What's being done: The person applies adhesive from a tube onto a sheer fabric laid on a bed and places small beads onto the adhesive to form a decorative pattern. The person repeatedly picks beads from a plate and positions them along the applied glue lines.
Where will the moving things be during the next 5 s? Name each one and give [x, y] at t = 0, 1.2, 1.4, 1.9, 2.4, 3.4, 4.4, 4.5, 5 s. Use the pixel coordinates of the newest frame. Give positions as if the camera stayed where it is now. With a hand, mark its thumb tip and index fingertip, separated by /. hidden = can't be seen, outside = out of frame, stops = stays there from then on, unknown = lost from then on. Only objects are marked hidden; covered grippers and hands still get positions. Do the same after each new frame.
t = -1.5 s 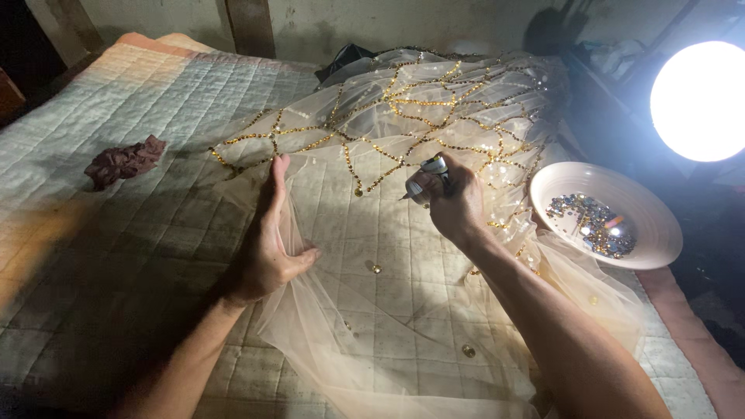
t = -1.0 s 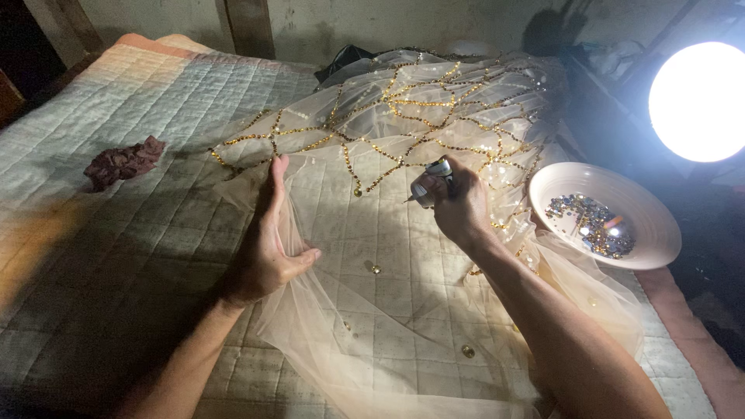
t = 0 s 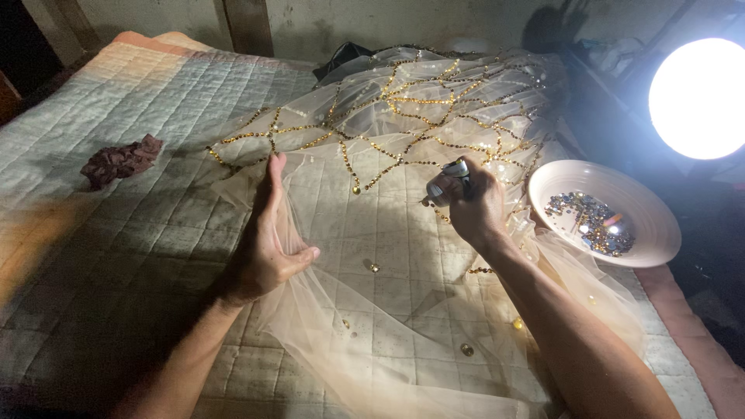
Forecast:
silver glue tube: [448, 180] [445, 181] [440, 182] [430, 180] [421, 176] [387, 172] [389, 176] [390, 176] [393, 182]
right hand: [443, 177]/[447, 175] [437, 175]/[443, 176] [435, 174]/[440, 177] [425, 173]/[430, 176] [415, 170]/[419, 173] [385, 164]/[388, 162] [387, 167]/[389, 173] [387, 169]/[390, 175] [389, 174]/[392, 179]

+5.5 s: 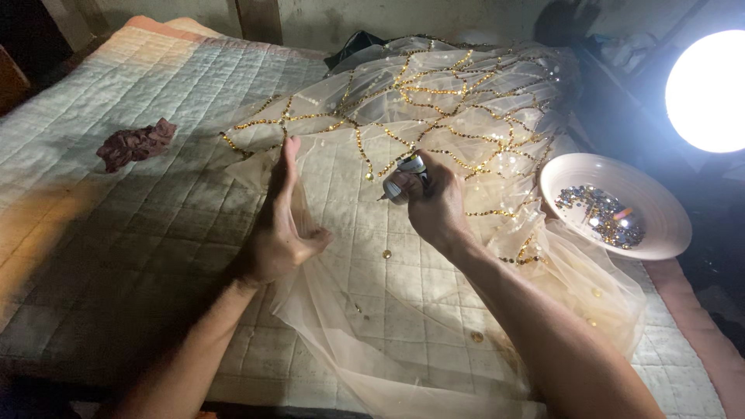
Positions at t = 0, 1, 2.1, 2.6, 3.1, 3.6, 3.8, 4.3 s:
silver glue tube: [404, 177] [407, 189] [406, 200] [409, 202] [413, 205] [415, 211] [415, 213] [410, 218]
right hand: [404, 170]/[402, 173] [405, 182]/[407, 186] [406, 196]/[405, 197] [406, 197]/[407, 200] [410, 199]/[410, 203] [409, 203]/[413, 210] [410, 206]/[413, 210] [407, 212]/[409, 215]

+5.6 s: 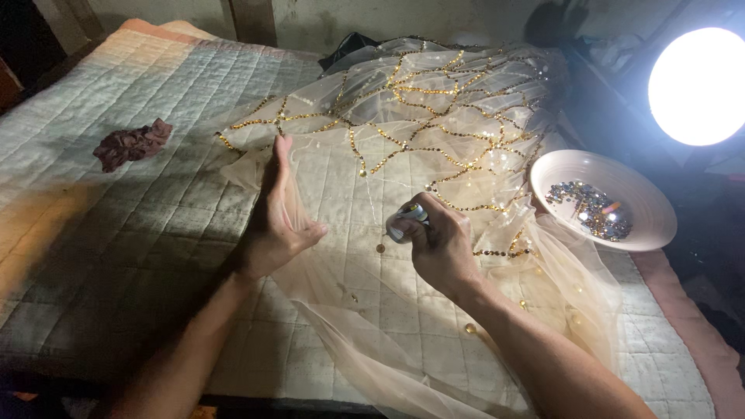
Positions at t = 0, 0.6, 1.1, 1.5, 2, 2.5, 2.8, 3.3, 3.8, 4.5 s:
silver glue tube: [406, 220] [408, 216] [407, 211] [451, 157] [613, 166] [703, 265] [713, 303] [705, 309] stops
white plate of beads: [603, 200] [603, 200] [603, 200] [603, 200] [603, 200] [603, 200] [603, 200] [603, 200] [601, 189] [583, 193]
left hand: [328, 229]/[275, 136] [334, 227]/[277, 138] [335, 229]/[277, 137] [333, 227]/[280, 137] [325, 224]/[279, 134] [326, 205]/[282, 101] [323, 212]/[282, 112] [321, 214]/[280, 114] [321, 218]/[284, 119] [322, 217]/[287, 118]
right hand: [405, 217]/[407, 217] [406, 208]/[408, 210] [405, 205]/[409, 208] [442, 162]/[433, 155] [610, 157]/[603, 133] [738, 260]/[713, 253] [726, 292]/outside [702, 268]/[739, 270] [620, 236]/[612, 220] [556, 201]/[547, 189]

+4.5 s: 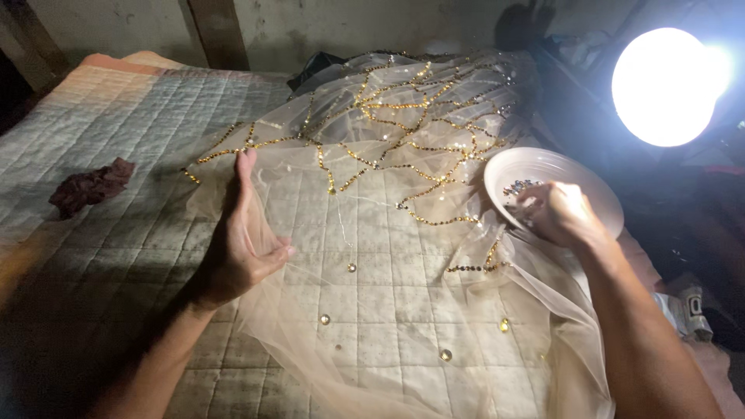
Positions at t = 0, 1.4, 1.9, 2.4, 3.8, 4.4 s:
thin bead picker stick: hidden hidden [572, 169] [559, 177] [421, 189] [560, 153]
right hand: [530, 206]/[521, 194] [542, 198]/[529, 194] [558, 169]/[553, 169] [545, 177]/[540, 177] [416, 190]/[410, 193] [541, 154]/[536, 156]

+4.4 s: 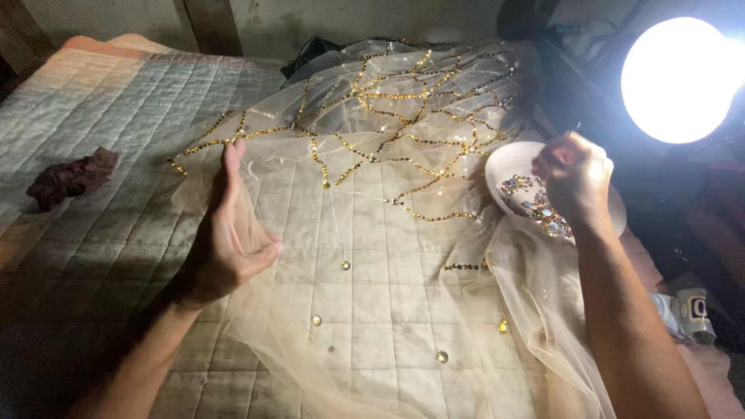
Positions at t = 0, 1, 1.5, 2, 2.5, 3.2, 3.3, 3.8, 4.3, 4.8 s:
thin bead picker stick: [566, 148] [546, 151] [416, 187] [414, 187] [481, 174] [563, 158] [567, 154] [565, 170] [481, 162] [418, 187]
right hand: [546, 148]/[541, 150] [543, 145]/[536, 145] [413, 189]/[406, 189] [416, 186]/[404, 189] [521, 188]/[517, 189] [563, 163]/[553, 173] [562, 162]/[552, 169] [560, 168]/[555, 171] [495, 164]/[483, 166] [418, 188]/[410, 183]

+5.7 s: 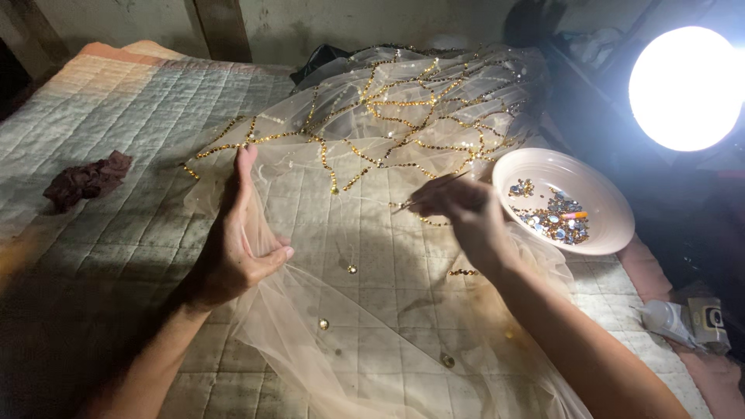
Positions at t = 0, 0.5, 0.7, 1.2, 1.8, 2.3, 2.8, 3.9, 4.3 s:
thin bead picker stick: [427, 194] [567, 169] [565, 174] [529, 153] [417, 197] [476, 172] hidden [571, 173] [570, 176]
right hand: [429, 194]/[419, 196] [572, 168]/[559, 169] [572, 175]/[558, 175] [524, 151]/[514, 145] [421, 197]/[411, 194] [529, 158]/[479, 171] [546, 194]/[547, 199] [566, 166]/[560, 170] [564, 174]/[559, 177]

